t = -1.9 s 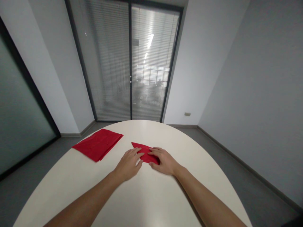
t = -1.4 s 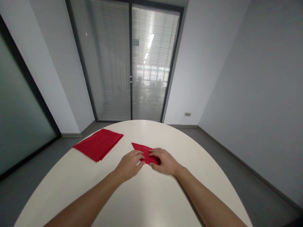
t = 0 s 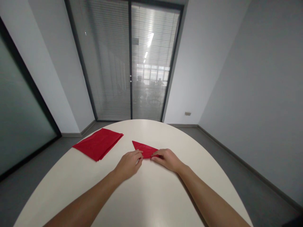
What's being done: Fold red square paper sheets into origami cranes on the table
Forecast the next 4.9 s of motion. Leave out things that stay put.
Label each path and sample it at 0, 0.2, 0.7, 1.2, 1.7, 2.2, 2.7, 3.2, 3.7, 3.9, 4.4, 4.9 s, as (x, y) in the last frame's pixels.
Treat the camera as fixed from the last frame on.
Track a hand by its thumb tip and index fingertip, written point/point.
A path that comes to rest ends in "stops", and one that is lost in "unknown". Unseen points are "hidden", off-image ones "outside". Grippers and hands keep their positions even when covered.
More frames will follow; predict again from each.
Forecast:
folded red origami paper: (146, 151) (146, 150) (147, 151) (147, 151) (146, 150) (145, 150) (145, 150) (147, 152) (145, 157) (145, 157) (144, 155) (144, 154)
left hand: (141, 159)/(144, 161) (140, 158)/(142, 161) (139, 159)/(147, 154) (141, 160)/(147, 157) (141, 160)/(147, 157) (142, 159)/(145, 161) (143, 160)/(144, 164) (141, 156)/(140, 159) (139, 156)/(141, 156) (140, 157)/(143, 157) (146, 164)/(146, 152) (144, 163)/(144, 150)
right hand: (152, 158)/(152, 160) (154, 155)/(154, 157) (156, 151)/(153, 145) (158, 150)/(154, 149) (145, 167)/(142, 152) (144, 169)/(143, 152) (144, 169)/(145, 151) (148, 165)/(145, 155) (149, 168)/(141, 159) (150, 167)/(142, 158) (148, 164)/(143, 154) (149, 161)/(144, 153)

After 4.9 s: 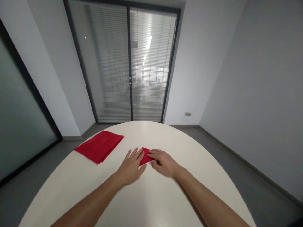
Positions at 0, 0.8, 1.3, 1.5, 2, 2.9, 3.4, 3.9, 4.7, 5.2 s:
left hand: (146, 164)/(146, 152) (143, 160)/(147, 160) (143, 158)/(146, 157) (143, 156)/(145, 156) (141, 154)/(144, 152) (136, 151)/(137, 147) (136, 152)/(138, 151) (147, 165)/(149, 158) stops
right hand: (152, 163)/(146, 155) (154, 160)/(151, 157) (153, 156)/(151, 156) (152, 157)/(150, 155) (155, 159)/(151, 151) (155, 157)/(151, 144) (156, 161)/(147, 154) (152, 162)/(147, 157) (150, 165)/(151, 149) (149, 166)/(150, 149)

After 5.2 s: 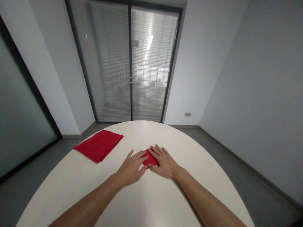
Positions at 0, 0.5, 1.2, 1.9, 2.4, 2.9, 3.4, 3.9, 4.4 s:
left hand: (146, 166)/(149, 158) (142, 158)/(145, 151) (143, 163)/(147, 154) (145, 164)/(149, 158) (145, 163)/(148, 157) (144, 162)/(147, 157) (142, 161)/(145, 155) (142, 162)/(145, 156) (142, 160)/(143, 158)
right hand: (148, 166)/(149, 149) (148, 166)/(150, 150) (149, 168)/(146, 152) (148, 167)/(148, 150) (147, 167)/(147, 152) (148, 165)/(150, 149) (148, 168)/(148, 151) (151, 160)/(149, 152) (154, 159)/(151, 149)

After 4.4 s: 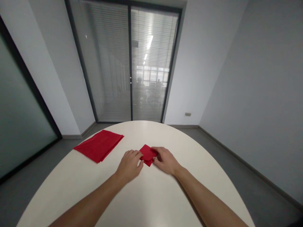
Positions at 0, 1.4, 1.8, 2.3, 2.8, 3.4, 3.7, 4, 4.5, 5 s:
right hand: (154, 159)/(151, 149) (158, 152)/(154, 149) (157, 153)/(154, 145) (158, 154)/(154, 152) (162, 154)/(154, 152) (151, 159)/(150, 160) (152, 157)/(150, 159) (152, 157)/(151, 160) (153, 157)/(150, 156) (153, 158)/(150, 156)

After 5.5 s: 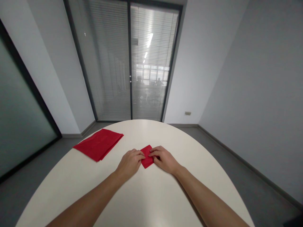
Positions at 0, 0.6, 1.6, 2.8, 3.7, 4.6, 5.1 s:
left hand: (140, 159)/(146, 159) (143, 159)/(145, 154) (143, 162)/(146, 152) (147, 167)/(150, 157) (144, 164)/(150, 156) (144, 160)/(149, 156) (145, 161)/(147, 157)
right hand: (155, 158)/(148, 157) (152, 163)/(147, 165) (156, 159)/(149, 155) (155, 155)/(151, 150) (151, 162)/(148, 153) (149, 163)/(147, 154) (149, 167)/(146, 155)

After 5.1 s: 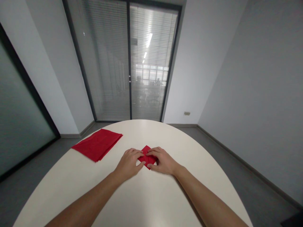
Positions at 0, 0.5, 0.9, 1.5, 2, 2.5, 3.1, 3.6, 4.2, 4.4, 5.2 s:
left hand: (144, 161)/(145, 157) (143, 163)/(147, 157) (144, 163)/(147, 157) (144, 163)/(147, 156) (145, 164)/(146, 156) (144, 164)/(146, 157) (142, 161)/(146, 157) (142, 161)/(146, 150) (142, 157)/(144, 147) (141, 157)/(143, 147) (138, 156)/(141, 156)
right hand: (148, 167)/(145, 155) (148, 169)/(145, 155) (150, 161)/(146, 153) (151, 157)/(146, 155) (150, 161)/(146, 152) (153, 158)/(147, 152) (152, 158)/(148, 152) (151, 162)/(146, 150) (151, 160)/(148, 149) (153, 160)/(149, 151) (154, 157)/(153, 156)

